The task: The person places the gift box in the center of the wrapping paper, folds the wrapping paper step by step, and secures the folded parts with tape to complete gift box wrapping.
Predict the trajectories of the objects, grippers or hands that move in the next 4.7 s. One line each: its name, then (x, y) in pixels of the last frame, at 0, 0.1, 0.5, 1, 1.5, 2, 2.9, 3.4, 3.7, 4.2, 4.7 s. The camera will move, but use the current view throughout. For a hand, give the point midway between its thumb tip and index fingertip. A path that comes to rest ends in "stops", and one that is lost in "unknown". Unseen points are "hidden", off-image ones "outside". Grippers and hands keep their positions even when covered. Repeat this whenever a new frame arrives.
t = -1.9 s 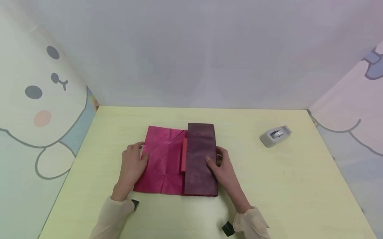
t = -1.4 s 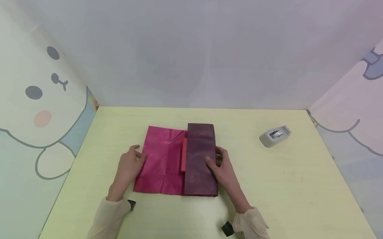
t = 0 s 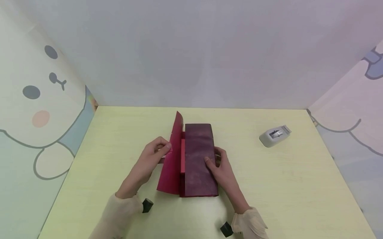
purple and pink wrapping paper: (189, 159) (189, 159) (191, 159) (196, 160) (198, 161) (193, 160) stops
left hand: (169, 149) (171, 149) (175, 149) (183, 151) (188, 153) (194, 154) (197, 159) (191, 152) (179, 149) (181, 149) (191, 156)

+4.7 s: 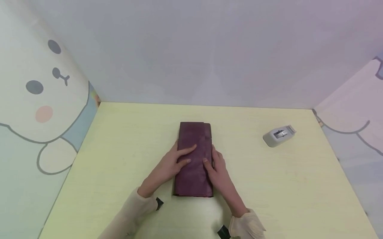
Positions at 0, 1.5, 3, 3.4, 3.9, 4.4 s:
left hand: (194, 155) (198, 162) unknown
right hand: (210, 153) (209, 153) (260, 142) (269, 141) (278, 140) unknown

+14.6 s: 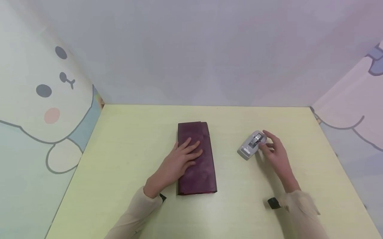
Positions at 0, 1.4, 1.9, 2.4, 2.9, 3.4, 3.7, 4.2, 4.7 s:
right hand: (266, 138) (250, 150) (250, 149) (250, 148) (250, 147) (251, 148) (253, 149) (254, 149) (260, 151)

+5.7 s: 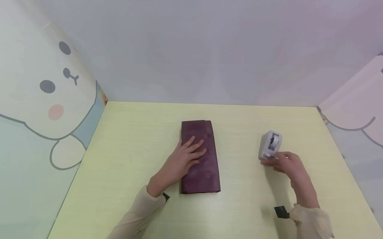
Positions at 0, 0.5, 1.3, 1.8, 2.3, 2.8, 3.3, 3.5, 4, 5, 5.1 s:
piece of clear tape: hidden hidden hidden hidden hidden hidden hidden hidden (269, 161) (242, 158) (238, 156)
right hand: (278, 156) (278, 157) (279, 156) (279, 157) (277, 161) (276, 165) (272, 161) (270, 162) (270, 164) (244, 160) (239, 159)

